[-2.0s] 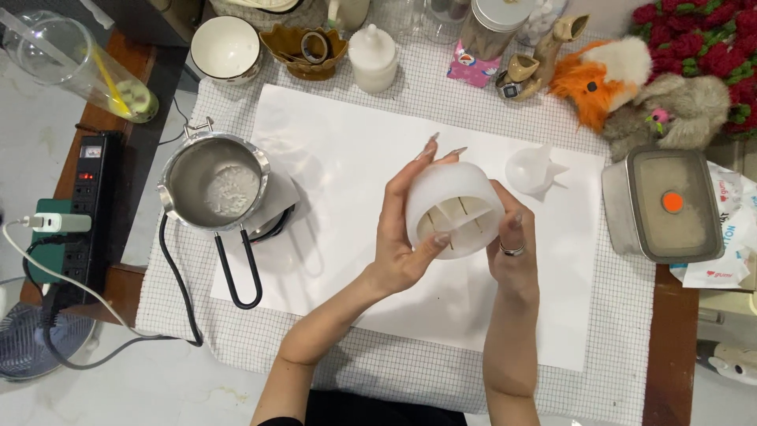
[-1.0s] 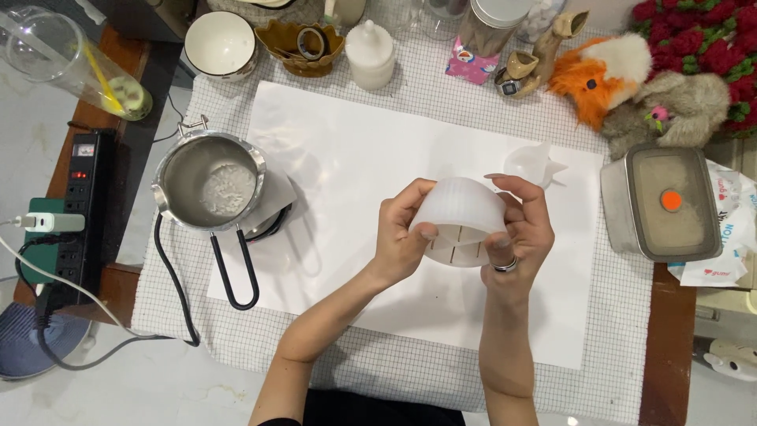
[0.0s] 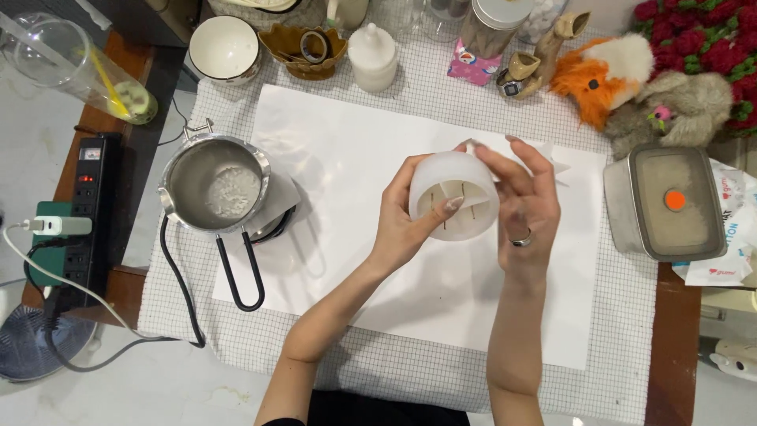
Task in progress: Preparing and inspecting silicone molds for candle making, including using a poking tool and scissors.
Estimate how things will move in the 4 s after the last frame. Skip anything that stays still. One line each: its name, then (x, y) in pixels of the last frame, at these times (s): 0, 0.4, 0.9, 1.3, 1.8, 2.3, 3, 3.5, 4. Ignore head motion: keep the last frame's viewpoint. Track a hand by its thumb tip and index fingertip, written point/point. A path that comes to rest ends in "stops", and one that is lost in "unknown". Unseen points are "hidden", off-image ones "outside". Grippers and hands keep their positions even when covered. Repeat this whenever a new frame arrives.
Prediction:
round translucent silicone mold: (453, 195) (432, 188) (434, 183) (437, 186) (441, 185) (439, 199) (426, 215) (429, 219) (461, 194)
left hand: (460, 200)/(446, 154) (438, 200)/(406, 153) (458, 202)/(411, 148) (441, 200)/(411, 158) (456, 215)/(404, 129) (457, 224)/(423, 140) (437, 232)/(437, 144) (437, 256)/(441, 159) (462, 233)/(461, 169)
right hand: (514, 218)/(514, 144) (467, 215)/(473, 183) (473, 195)/(469, 168) (477, 199)/(471, 176) (487, 215)/(491, 178) (477, 202)/(473, 173) (461, 223)/(466, 184) (438, 233)/(431, 198) (495, 189)/(495, 171)

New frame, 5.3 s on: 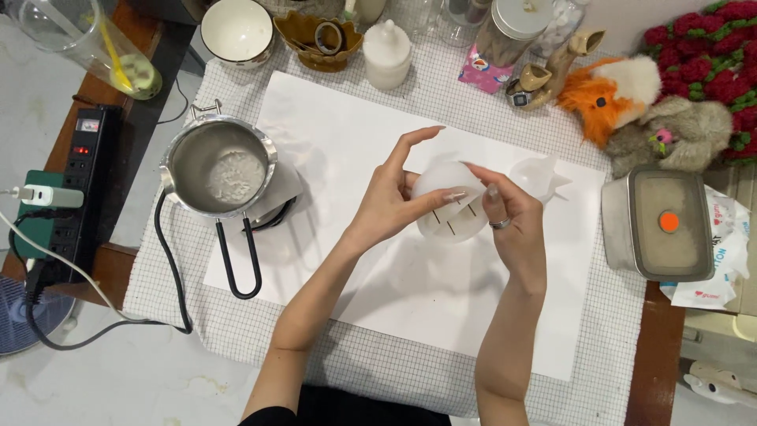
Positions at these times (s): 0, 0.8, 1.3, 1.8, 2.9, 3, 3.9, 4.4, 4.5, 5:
round translucent silicone mold: (451, 201) (460, 218) (474, 223) (442, 185) (447, 195) (446, 194) (470, 178) (446, 206) (455, 206) (471, 196)
left hand: (451, 199)/(437, 134) (469, 226)/(461, 142) (468, 227)/(464, 141) (447, 186)/(413, 114) (468, 198)/(427, 127) (467, 198)/(425, 129) (421, 174)/(456, 145) (442, 233)/(454, 125) (471, 240)/(461, 139) (473, 215)/(466, 165)
right hand: (491, 187)/(471, 172) (483, 196)/(470, 187) (501, 184)/(475, 208) (491, 199)/(501, 212) (468, 209)/(472, 234) (469, 206)/(473, 231) (460, 218)/(506, 193) (522, 228)/(488, 151) (463, 226)/(467, 163) (465, 215)/(496, 166)

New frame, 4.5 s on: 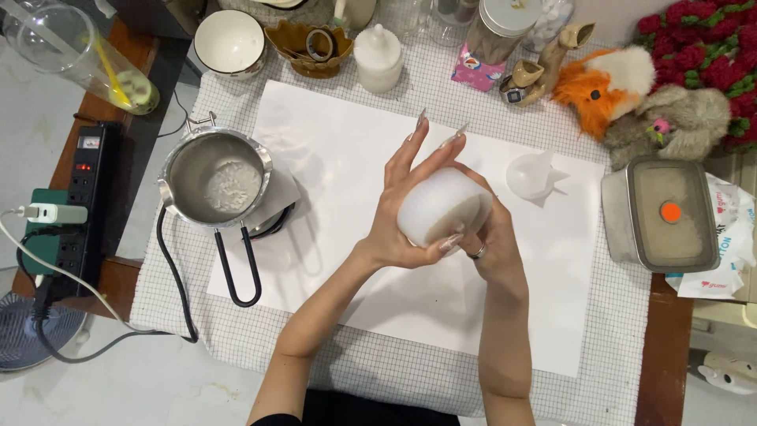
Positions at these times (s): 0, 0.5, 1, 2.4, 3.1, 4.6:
round translucent silicone mold: (445, 209) (459, 199) (460, 206) (454, 183) (451, 178) (445, 179)
left hand: (460, 243)/(446, 143) (463, 218)/(453, 168) (458, 207)/(453, 179) (450, 191)/(438, 146) (449, 188)/(435, 143) (440, 182)/(434, 138)
right hand: (453, 229)/(456, 165) (454, 219)/(484, 168) (453, 219)/(482, 179) (461, 209)/(483, 149) (448, 201)/(482, 153) (455, 172)/(453, 161)

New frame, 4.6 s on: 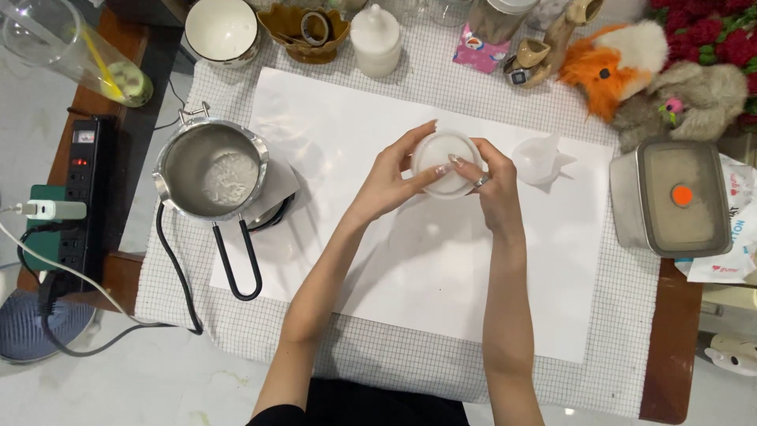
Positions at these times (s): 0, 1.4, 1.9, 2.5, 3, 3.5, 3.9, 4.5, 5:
round translucent silicone mold: (446, 164) (419, 135) (429, 144) (382, 127) (375, 125) (384, 126) (409, 135) (360, 118) (412, 136)
wax wedge with wick: hidden hidden hidden (493, 188) (491, 209) (429, 173) (423, 186) (423, 186) hidden
left hand: (441, 169)/(434, 122) (395, 132)/(421, 126) (404, 138)/(422, 118) (344, 122)/(393, 114) (335, 120)/(390, 112) (337, 125)/(403, 101) (379, 137)/(401, 104) (311, 120)/(369, 99) (368, 126)/(433, 117)
right hand: (457, 157)/(454, 146) (453, 166)/(435, 175) (445, 161)/(444, 173) (490, 190)/(480, 196) (501, 215)/(485, 208) (441, 168)/(444, 176) (426, 178)/(423, 179) (449, 184)/(456, 206) (418, 174)/(427, 176)

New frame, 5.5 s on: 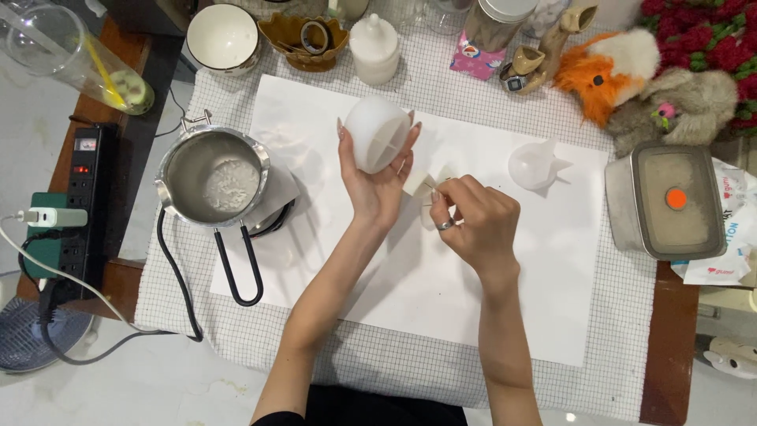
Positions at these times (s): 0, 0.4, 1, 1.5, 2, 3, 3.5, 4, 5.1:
round translucent silicone mold: (377, 134) (409, 163) (463, 228) (456, 227) (464, 221) (432, 197) (413, 197) (422, 213) (406, 183)
wax wedge with wick: (416, 182) (447, 214) hidden hidden hidden hidden hidden hidden (438, 244)
thin metal poking tool: hidden hidden hidden hidden hidden outside outside (586, 155) (477, 252)
left hand: (336, 129)/(390, 117) (455, 198)/(369, 130) (476, 247)/(454, 191) (459, 232)/(445, 187) (480, 250)/(460, 164) (456, 242)/(420, 149) (440, 243)/(394, 139) (465, 257)/(409, 180) (338, 175)/(389, 107)
right hand: (436, 191)/(438, 201) (480, 223)/(470, 226) (457, 280)/(511, 194) (440, 244)/(468, 197) (452, 234)/(486, 197) (399, 1)/outside outside (672, 170)/(745, 165) (482, 243)/(471, 233)

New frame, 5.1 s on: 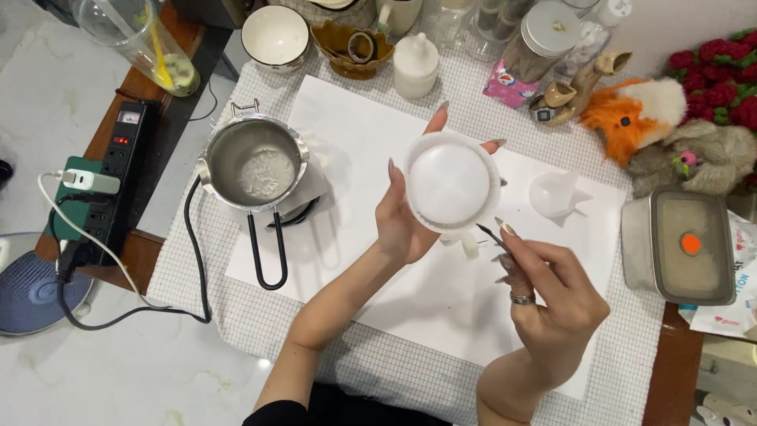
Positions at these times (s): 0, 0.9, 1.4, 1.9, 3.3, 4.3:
round translucent silicone mold: (451, 182) (436, 199) (444, 207) (438, 203) (457, 212) (454, 210)
thin metal poking tool: (516, 254) (489, 245) (502, 239) (499, 253) (524, 253) (523, 268)
left hand: (393, 165)/(441, 111) (405, 168)/(441, 153) (415, 174)/(451, 160) (411, 168)/(444, 158) (435, 169)/(445, 163) (440, 172)/(447, 166)
right hand: (517, 248)/(509, 237) (482, 236)/(477, 232) (499, 230)/(493, 226) (491, 241)/(479, 237) (517, 240)/(505, 238) (510, 255)/(496, 258)

